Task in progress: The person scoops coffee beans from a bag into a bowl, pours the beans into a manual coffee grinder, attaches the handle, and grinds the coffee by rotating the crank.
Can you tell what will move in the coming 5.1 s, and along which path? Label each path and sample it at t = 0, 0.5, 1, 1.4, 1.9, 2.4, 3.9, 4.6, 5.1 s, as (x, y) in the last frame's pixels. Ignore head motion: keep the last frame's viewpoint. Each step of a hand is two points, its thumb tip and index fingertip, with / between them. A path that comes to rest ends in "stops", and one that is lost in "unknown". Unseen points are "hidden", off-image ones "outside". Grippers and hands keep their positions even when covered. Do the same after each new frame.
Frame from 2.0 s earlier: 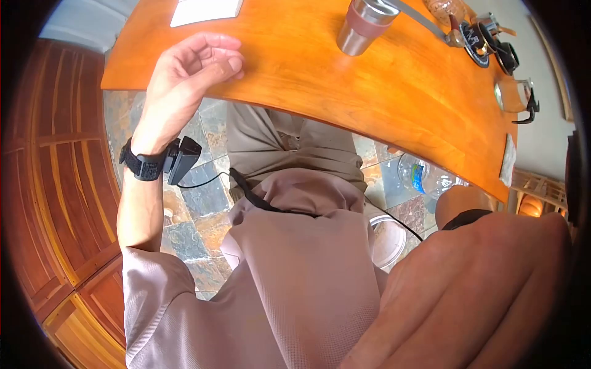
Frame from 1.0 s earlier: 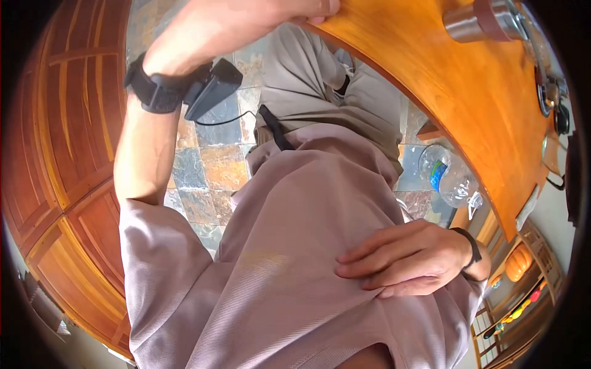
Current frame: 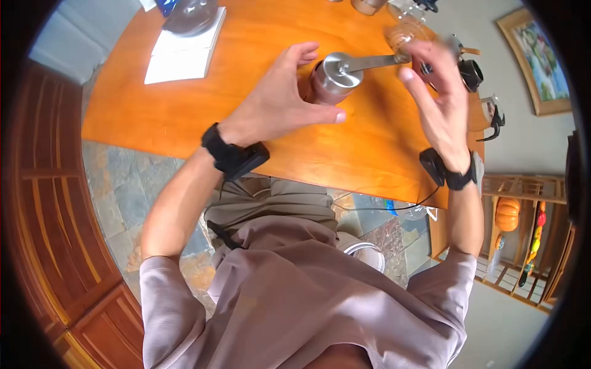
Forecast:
steel manual coffee grinder with brown grip band: (331, 81) (342, 69) (347, 76) (343, 66) (333, 80) (336, 83) (319, 79) (351, 61) (333, 67)
left hand: (334, 112)/(316, 49) (364, 86)/(357, 68) (365, 93)/(358, 75) (365, 81)/(357, 62) (340, 45)/(350, 47) (342, 48)/(353, 50) (318, 16)/(296, 11) (357, 111)/(365, 92) (318, 16)/(310, 13)
right hand: (407, 68)/(407, 50) (413, 79)/(416, 74) (276, 29)/(291, 21) (406, 97)/(417, 98) (405, 71)/(367, 50) (384, 57)/(363, 48) (336, 70)/(346, 52) (349, 62)/(357, 47) (347, 73)/(351, 55)

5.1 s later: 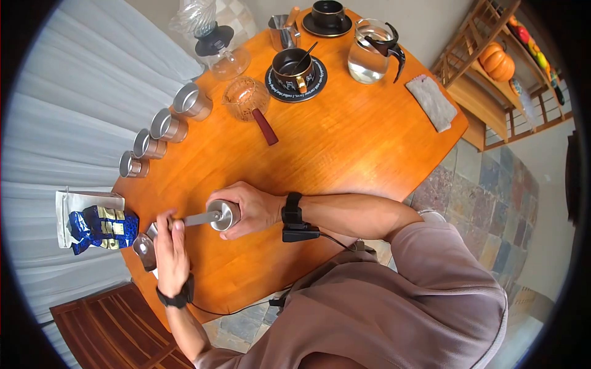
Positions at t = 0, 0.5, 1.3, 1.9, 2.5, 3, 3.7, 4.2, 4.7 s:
steel manual coffee grinder with brown grip band: (224, 215) (227, 214) (226, 210) (223, 224) (220, 230) (226, 236) (227, 234) (224, 242) (230, 243)
left hand: (178, 222)/(175, 213) (276, 245)/(268, 241) (230, 278)/(211, 266) (189, 259)/(183, 258) (265, 289)/(258, 286) (193, 194)/(188, 191) (173, 216)/(168, 217) (241, 313)/(234, 306) (213, 213)/(207, 201)
right hand: (224, 238)/(215, 220) (226, 239)/(216, 220) (225, 240)/(207, 208) (233, 245)/(210, 219) (236, 243)/(220, 229) (240, 251)/(227, 240) (245, 253)/(226, 236) (244, 258)/(223, 243) (253, 254)/(233, 238)

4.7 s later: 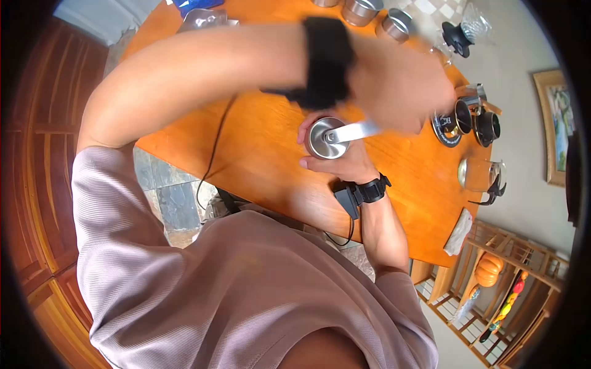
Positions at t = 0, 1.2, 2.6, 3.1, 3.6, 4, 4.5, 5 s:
steel manual coffee grinder with brown grip band: (328, 138) (331, 136) (336, 133) (339, 134) (337, 130) (319, 122) (324, 121) (328, 133)
left hand: (400, 121)/(403, 108) (248, 181)/(249, 164) (282, 72)/(287, 82) (295, 96)/(301, 97) (295, 109)/(301, 107) (285, 99)/(289, 98) (294, 108)/(306, 92) (345, 150)/(359, 122)
right hand: (304, 163)/(308, 131) (306, 162)/(307, 129) (394, 134)/(327, 100) (395, 121)/(324, 107) (389, 110)/(316, 105) (372, 97)/(323, 101) (376, 92)/(323, 94) (403, 56)/(387, 53)

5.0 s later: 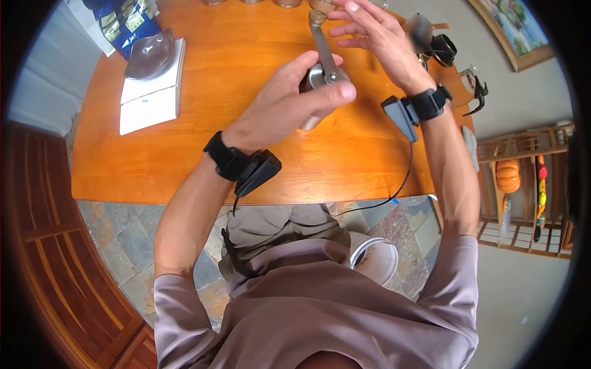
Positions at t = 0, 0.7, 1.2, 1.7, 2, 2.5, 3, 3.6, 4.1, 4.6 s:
steel manual coffee grinder with brown grip band: (319, 92) (329, 89) (323, 92) (339, 91) (337, 90) (335, 88) (329, 80) (330, 76) (322, 75) (321, 73)
left hand: (346, 94)/(341, 73) (347, 86)/(339, 92) (352, 105)/(341, 90) (355, 105)/(344, 89) (360, 111)/(349, 99) (351, 100)/(341, 84) (347, 94)/(336, 78) (342, 87)/(330, 71) (331, 88)/(320, 71) (330, 87)/(319, 71)
right hand: outside/(336, 7) (388, 56)/(393, 56) (393, 181)/(386, 155) (421, 93)/(423, 86) (365, 126)/(359, 104) (409, 61)/(408, 47) (407, 122)/(420, 110) (393, 75)/(401, 72) (405, 84)/(395, 74) (400, 108)/(400, 97)

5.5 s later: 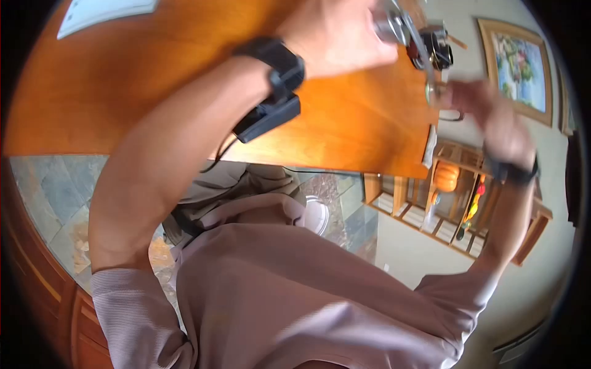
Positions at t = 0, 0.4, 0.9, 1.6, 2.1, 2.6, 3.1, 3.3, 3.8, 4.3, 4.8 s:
steel manual coffee grinder with brown grip band: (384, 26) (388, 27) (388, 31) (374, 66) (390, 57) (393, 46) (376, 41) (370, 41) (379, 42) (398, 60) (397, 71)
left hand: (397, 36)/(388, 17) (402, 47)/(392, 30) (392, 45)/(392, 30) (395, 73)/(396, 55) (395, 69)/(396, 45) (401, 70)/(396, 46) (383, 71)/(377, 33) (365, 71)/(357, 29) (368, 75)/(364, 22) (376, 80)/(388, 41) (370, 79)/(382, 59)
right hand: (448, 102)/(442, 105) (473, 75)/(459, 72) (428, 132)/(435, 126) (468, 101)/(469, 93) (446, 105)/(432, 83) (436, 50)/(420, 26) (423, 77)/(389, 67) (389, 65)/(375, 35) (413, 49)/(383, 22) (412, 83)/(392, 23) (375, 92)/(369, 33)

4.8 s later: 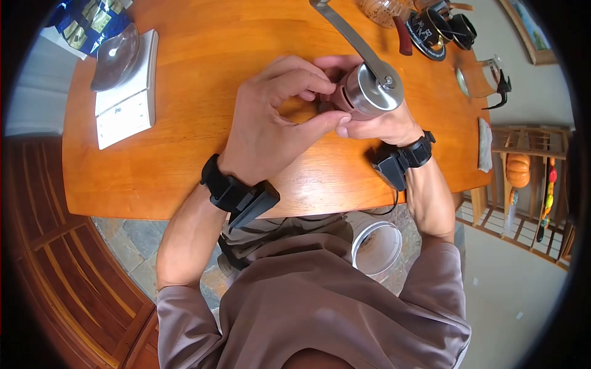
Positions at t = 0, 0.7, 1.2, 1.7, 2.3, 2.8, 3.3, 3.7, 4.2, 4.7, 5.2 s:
steel manual coffee grinder with brown grip band: (362, 93) (358, 92) (361, 88) (360, 91) (365, 94) (360, 93) (346, 87) (343, 93) (374, 104) (334, 160) (368, 78)
left hand: (334, 118)/(330, 93) (335, 114)/(335, 87) (335, 113)/(347, 96) (334, 119)/(341, 110) (325, 118)/(332, 110) (316, 120)/(321, 110) (309, 97)/(310, 86) outside/(273, 28) (441, 96)/(423, 73) (359, 41)/(321, 32) (286, 28)/(250, 32)
right hand: (345, 129)/(318, 65) (343, 124)/(318, 72) (341, 123)/(329, 87) (343, 128)/(326, 87) (345, 128)/(329, 83) (343, 130)/(326, 82) (334, 132)/(316, 75) (332, 128)/(312, 69) (335, 122)/(332, 88) (320, 188)/(313, 146) (340, 98)/(341, 55)

